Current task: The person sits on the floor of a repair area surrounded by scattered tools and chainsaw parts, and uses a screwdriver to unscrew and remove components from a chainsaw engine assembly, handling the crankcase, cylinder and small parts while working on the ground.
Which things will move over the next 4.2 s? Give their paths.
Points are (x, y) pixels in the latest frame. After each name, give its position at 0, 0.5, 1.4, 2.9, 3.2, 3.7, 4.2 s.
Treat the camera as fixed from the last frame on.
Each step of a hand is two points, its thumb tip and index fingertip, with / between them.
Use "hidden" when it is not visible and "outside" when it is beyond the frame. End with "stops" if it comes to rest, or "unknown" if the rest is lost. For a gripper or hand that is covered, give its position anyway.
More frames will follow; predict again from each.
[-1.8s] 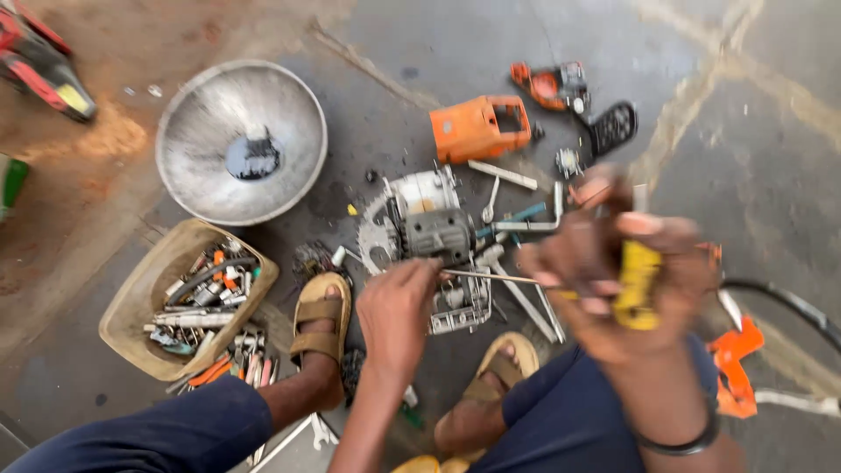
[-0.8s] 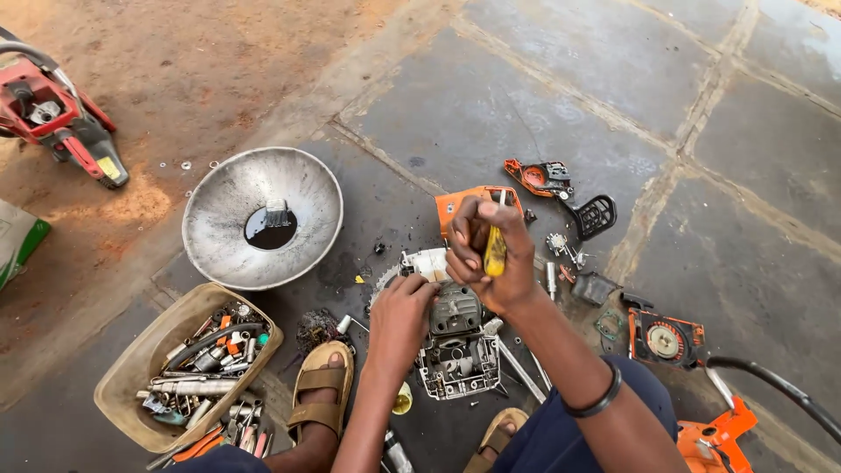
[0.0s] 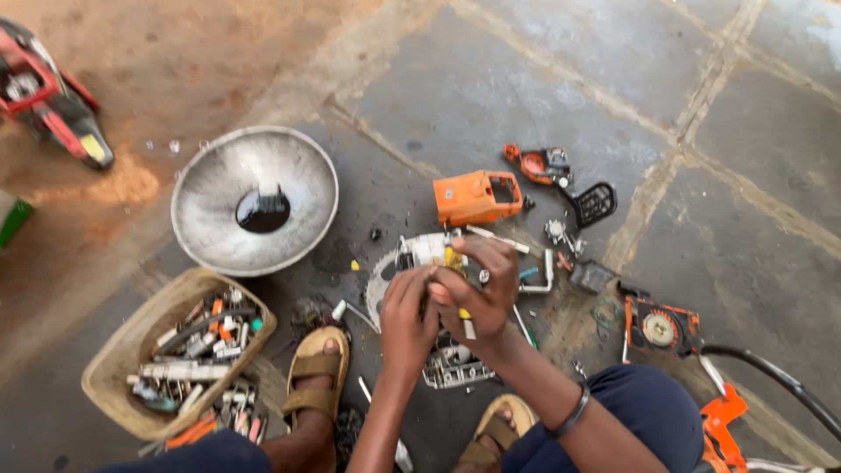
yellow and black T-handle screwdriver: (456, 279) (477, 277) (486, 262) (541, 303) (627, 297) (537, 287) (540, 281)
left hand: (434, 289)/(430, 274) (460, 285)/(463, 279) (460, 283)/(465, 260) (529, 328)/(503, 295) (546, 305)/(540, 299) (526, 290)/(523, 295) (529, 291)/(523, 293)
right hand: (434, 281)/(438, 264) (443, 209)/(458, 239) (446, 248)/(442, 274) (529, 272)/(544, 286) (661, 215)/(657, 202) (480, 250)/(441, 196) (562, 324)/(514, 272)

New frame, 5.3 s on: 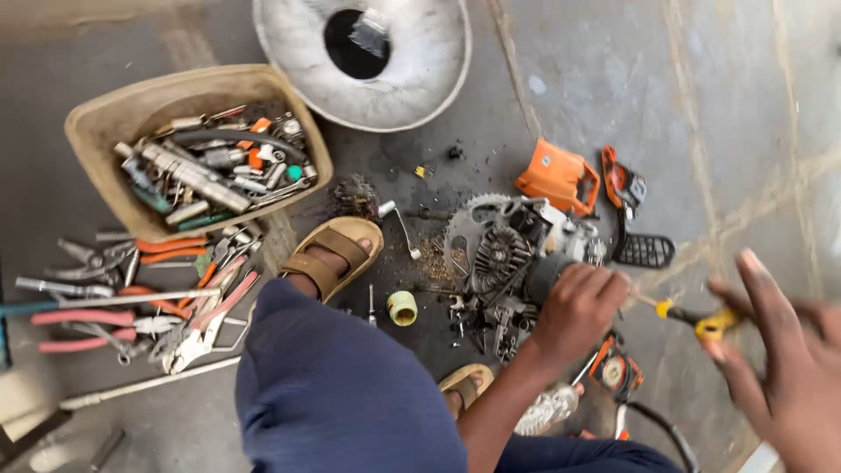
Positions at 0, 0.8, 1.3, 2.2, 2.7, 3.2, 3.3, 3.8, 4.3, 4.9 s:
yellow and black T-handle screwdriver: (679, 314) (689, 330) (695, 340) (723, 326) (705, 337) (689, 327) (693, 330) (669, 320) (659, 334) (634, 342)
left hand: (621, 289)/(621, 286) (653, 312)/(634, 298) (651, 319)/(659, 305) (642, 300)/(646, 283) (634, 305)/(636, 291) (631, 295)/(629, 279) (628, 296)/(628, 281) (615, 297)/(617, 284) (613, 302)/(615, 284) (603, 305)/(603, 289)
right hand: (705, 338)/(750, 258) (655, 374)/(649, 302) (716, 287)/(712, 258) (740, 329)/(779, 310) (727, 312)/(716, 276) (739, 334)/(794, 279) (704, 354)/(753, 289) (666, 412)/(695, 321) (672, 437)/(669, 357) (664, 392)/(687, 323)

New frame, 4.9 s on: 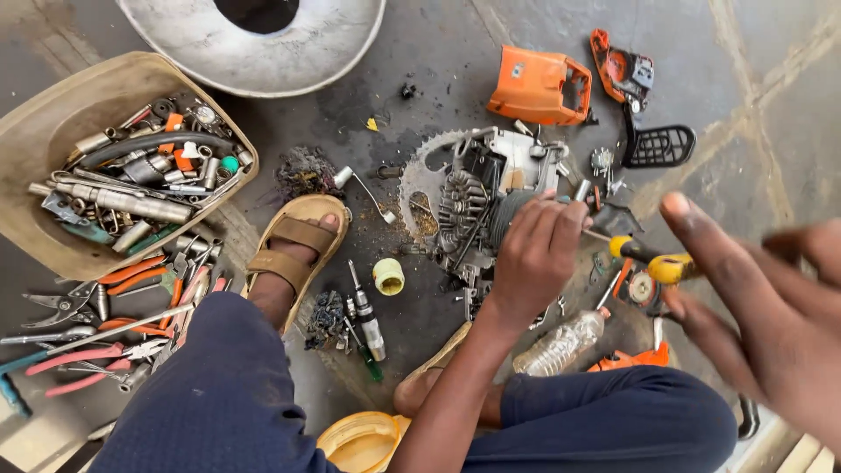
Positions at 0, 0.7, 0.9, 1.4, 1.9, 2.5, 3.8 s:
yellow and black T-handle screwdriver: (635, 251) (628, 237) (608, 229) (618, 247) (631, 268) (612, 243) (699, 270)
left hand: (591, 220)/(583, 204) (576, 216)/(583, 202) (558, 218)/(572, 201) (578, 333)/(579, 299) (544, 280)/(538, 276) (517, 285)/(516, 284) (526, 259)/(522, 260)
right hand: (685, 294)/(684, 210) (712, 302)/(660, 264) (681, 276)/(656, 220) (616, 256)/(611, 223) (640, 205)/(662, 224) (597, 199)/(637, 209) (710, 247)/(721, 277)

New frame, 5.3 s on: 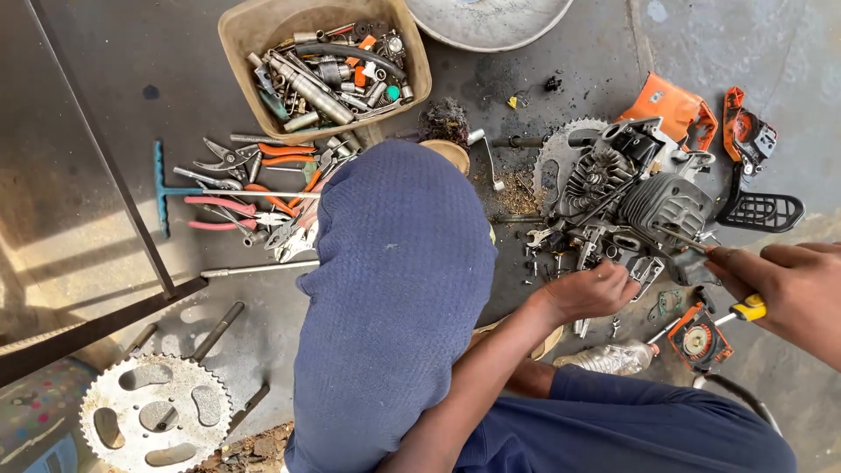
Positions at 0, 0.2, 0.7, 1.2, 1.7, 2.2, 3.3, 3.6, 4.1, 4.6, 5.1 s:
yellow and black T-handle screwdriver: (720, 260) (727, 268) (729, 261) (723, 320) (717, 274) (679, 245) (725, 289) (746, 266) outside outside (736, 327)
left hand: (628, 283)/(607, 285) (627, 283)/(605, 286) (626, 282)/(606, 287) (620, 281)/(602, 284) (614, 276)/(600, 281) (623, 295)/(612, 286) (614, 292)/(598, 296) (616, 282)/(611, 287) (602, 287)/(597, 288) stops
right hand: (715, 266)/(716, 247) (721, 282)/(703, 252) (719, 272)/(709, 246) (701, 310)/(684, 294) (674, 259)/(696, 254) (663, 328)/(635, 324) (690, 300)/(677, 262) (709, 246)/(703, 225) (764, 351)/(735, 322) (805, 343)/(795, 314) (670, 392)/(674, 366)

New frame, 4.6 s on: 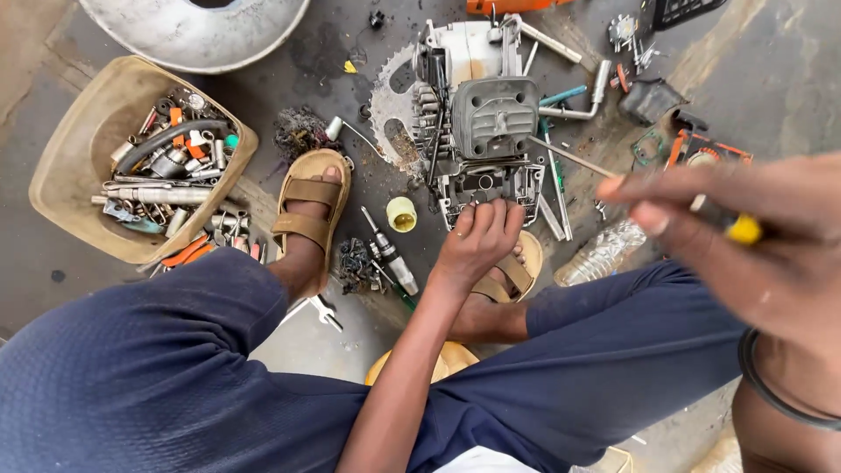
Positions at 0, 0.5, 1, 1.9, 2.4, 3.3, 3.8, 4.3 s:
yellow and black T-handle screwdriver: (683, 204) (574, 220) (608, 159) (563, 141) (595, 154) (609, 151) (615, 152) (626, 151)
right hand: (642, 205)/(621, 177) (536, 325)/(525, 299) (650, 59)/(633, 116) (626, 122)/(556, 93) (602, 172)/(581, 133) (663, 167)/(593, 153) (681, 165)/(600, 150) (625, 169)/(607, 132)

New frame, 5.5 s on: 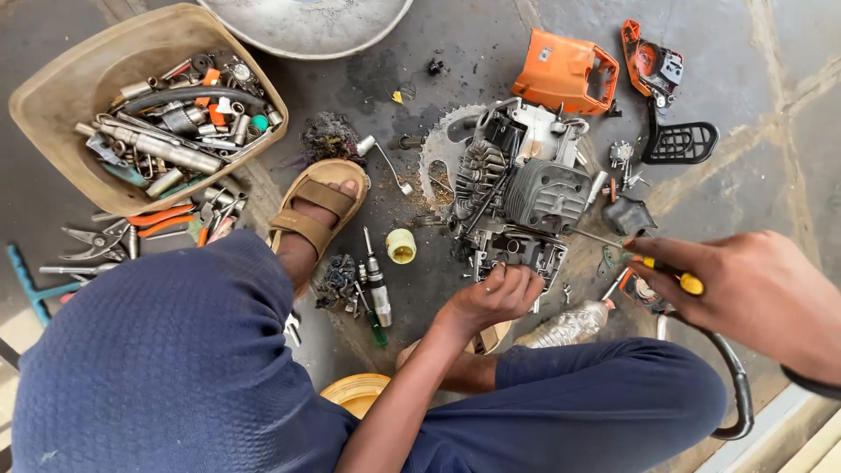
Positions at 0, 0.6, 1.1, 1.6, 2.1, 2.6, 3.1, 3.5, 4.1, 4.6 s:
yellow and black T-handle screwdriver: (644, 258) (646, 268) (618, 251) (650, 277) (647, 262) (637, 289) (640, 261) (795, 285) (706, 295) (689, 173)
left hand: (527, 274)/(516, 282) (532, 273)/(517, 281) (529, 273)/(518, 281) (530, 272)/(517, 283) (522, 272)/(512, 282) (520, 271)/(512, 278) (524, 262)/(523, 264) (516, 264)/(508, 271) (525, 256)/(517, 263) (524, 259)/(518, 261)
right hand: (646, 282)/(634, 243) (634, 282)/(636, 248) (656, 277)/(620, 252) (627, 300)/(614, 269) (608, 270)/(637, 212) (636, 230)/(646, 214) (662, 189)/(689, 174) outside (681, 295)/(671, 287) (637, 168)/(608, 165)

